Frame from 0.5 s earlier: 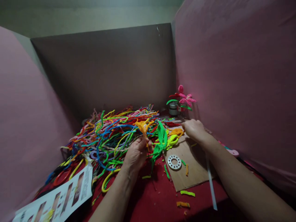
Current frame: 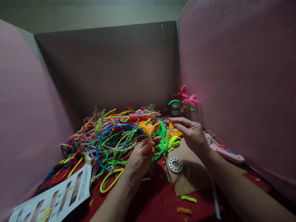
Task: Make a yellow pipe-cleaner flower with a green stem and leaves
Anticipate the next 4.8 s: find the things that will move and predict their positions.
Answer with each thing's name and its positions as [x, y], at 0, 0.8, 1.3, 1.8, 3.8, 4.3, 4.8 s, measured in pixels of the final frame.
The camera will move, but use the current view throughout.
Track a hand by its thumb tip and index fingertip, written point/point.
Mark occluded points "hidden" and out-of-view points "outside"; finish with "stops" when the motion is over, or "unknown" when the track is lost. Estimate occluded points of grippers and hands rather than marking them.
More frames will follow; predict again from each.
yellow-orange pipe-cleaner flower: [149, 131] [155, 134] [157, 136] [160, 137] [154, 134] stops
pink hot glue gun: [220, 150] [212, 148] [211, 147] [227, 136] [199, 165] stops
yellow-orange pipe-cleaner petal: [169, 130] [163, 132] [164, 133] [167, 135] [163, 130] stops
left hand: [154, 141]/[155, 140] [158, 143]/[158, 146] [159, 144]/[160, 146] [162, 146]/[164, 149] [156, 145]/[158, 150] [157, 146]/[160, 151] [158, 146]/[160, 151]
right hand: [176, 125]/[171, 121] [215, 147]/[208, 138] [223, 153]/[210, 141] [210, 146]/[211, 141] [190, 175]/[181, 149] stops

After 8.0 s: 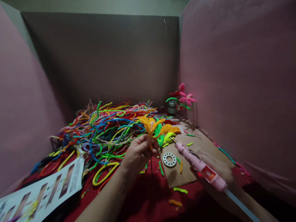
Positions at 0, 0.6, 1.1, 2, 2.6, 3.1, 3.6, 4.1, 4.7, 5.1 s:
yellow-orange pipe-cleaner flower: [150, 127] [148, 126] [148, 127] [149, 127] [152, 130] [154, 130] [159, 136] [162, 139] [164, 137] [166, 138]
pink hot glue gun: [202, 167] [197, 137] [197, 134] [205, 144] [208, 145] stops
yellow-orange pipe-cleaner petal: [158, 123] [155, 122] [156, 122] [157, 123] [160, 124] [171, 133] [179, 142] [175, 138] [176, 141] [175, 142]
left hand: [152, 139]/[153, 143] [150, 138]/[151, 140] [151, 138]/[151, 141] [151, 138]/[152, 142] [155, 142]/[156, 144] [156, 142]/[157, 146] [160, 145]/[161, 149] [163, 148]/[163, 155] [165, 150]/[164, 156] [164, 152]/[165, 159]
right hand: [195, 161]/[185, 150] [203, 142]/[197, 137] [203, 140]/[199, 136] [211, 148]/[206, 145] [172, 143]/[168, 142] [172, 140]/[169, 128] [176, 142]/[174, 143] [171, 140]/[169, 140] [172, 140]/[170, 140] [167, 148]/[166, 143]

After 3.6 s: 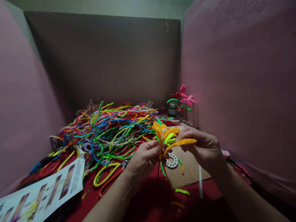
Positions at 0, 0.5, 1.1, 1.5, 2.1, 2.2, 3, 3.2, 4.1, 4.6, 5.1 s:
yellow-orange pipe-cleaner flower: [162, 137] [165, 140] [167, 138] [169, 139] [172, 143] [169, 138] [158, 127] [160, 126] [167, 128] [168, 135] [169, 135]
yellow-orange pipe-cleaner petal: [183, 142] [178, 139] [179, 142] [178, 143] [179, 157] [171, 152] hidden hidden hidden hidden hidden
left hand: [163, 145]/[164, 150] [166, 149]/[166, 156] [168, 151]/[167, 157] [167, 153]/[168, 160] [166, 150]/[164, 144] [158, 145]/[154, 131] [162, 134]/[164, 134] [168, 137]/[169, 139] [160, 144]/[173, 137] [171, 146]/[172, 121] [163, 138]/[166, 121]
right hand: [179, 143]/[178, 144] [174, 140]/[173, 141] [175, 141]/[174, 140] [170, 149]/[169, 143] [169, 148]/[165, 152] [166, 144]/[162, 147] [159, 137]/[162, 148] [158, 138]/[165, 148] [165, 135]/[165, 143] [168, 141]/[165, 143] [169, 142]/[166, 141]

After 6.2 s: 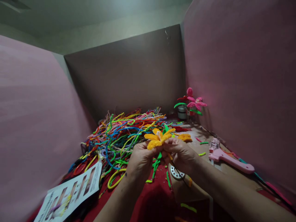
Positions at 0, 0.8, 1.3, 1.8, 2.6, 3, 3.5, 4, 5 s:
yellow-orange pipe-cleaner flower: [159, 139] [158, 143] [153, 146] [148, 139] [144, 137] [147, 139] [149, 140] [152, 142] [153, 141]
white round thread spool with holes: [177, 172] [177, 172] [177, 172] [177, 172] [177, 172] [175, 168] [166, 155] [166, 153] hidden
left hand: [164, 147]/[163, 145] [164, 148]/[165, 155] [159, 150]/[159, 159] [153, 146]/[155, 146] [145, 143]/[145, 141] [148, 143]/[148, 143] [151, 146]/[154, 142] [154, 147]/[158, 143] [156, 147]/[158, 144]
right hand: [164, 146]/[167, 147] [164, 151]/[164, 152] [159, 154]/[159, 153] [155, 159]/[153, 157] [176, 166]/[176, 166] [179, 176]/[173, 165] [169, 165]/[165, 145] [167, 162]/[164, 141] [165, 150]/[165, 153]

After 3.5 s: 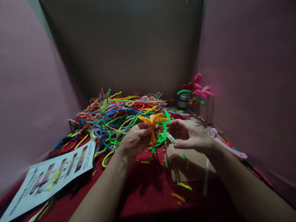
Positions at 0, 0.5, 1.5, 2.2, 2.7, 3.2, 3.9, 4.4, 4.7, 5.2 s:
yellow-orange pipe-cleaner flower: [153, 122] [156, 124] [157, 123] [158, 125] [165, 129] [166, 129] [165, 128] [164, 126] [164, 128] [167, 130]
left hand: [155, 128]/[157, 125] [158, 130]/[162, 126] [160, 129]/[162, 127] [161, 130]/[162, 127] [168, 136]/[168, 134] [169, 135]/[166, 136] [166, 133]/[166, 133] [165, 131]/[163, 134] [166, 132]/[165, 135] [167, 140]/[162, 143]
right hand: [174, 148]/[168, 129] [170, 145]/[168, 124] [170, 134]/[168, 137] [174, 129]/[174, 133] [166, 133]/[168, 138] [167, 132]/[166, 134] [165, 132]/[164, 133] [168, 131]/[164, 133] [165, 132]/[162, 130] [165, 134]/[162, 130]

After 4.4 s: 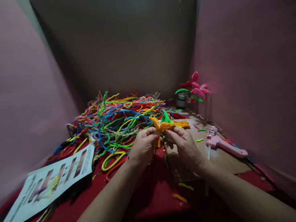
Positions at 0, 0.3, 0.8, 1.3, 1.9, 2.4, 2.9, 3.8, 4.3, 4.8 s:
yellow-orange pipe-cleaner flower: [162, 126] [162, 128] [166, 130] [169, 127] [169, 126] [167, 127] [164, 130] [167, 124] stops
left hand: [164, 132]/[162, 134] [164, 132]/[163, 135] [166, 141]/[161, 143] [167, 132]/[164, 136] [162, 138]/[166, 135] [162, 133]/[163, 140] [164, 138]/[158, 147] [166, 133]/[164, 137] [166, 134]/[166, 136] [168, 133]/[162, 142]
right hand: [166, 131]/[162, 133] [164, 133]/[160, 130] [164, 135]/[161, 130] [167, 130]/[162, 128] [167, 129]/[164, 127] [168, 133]/[167, 128] [166, 138]/[164, 135] [168, 132]/[165, 128] [169, 130]/[167, 128] [167, 132]/[165, 127]

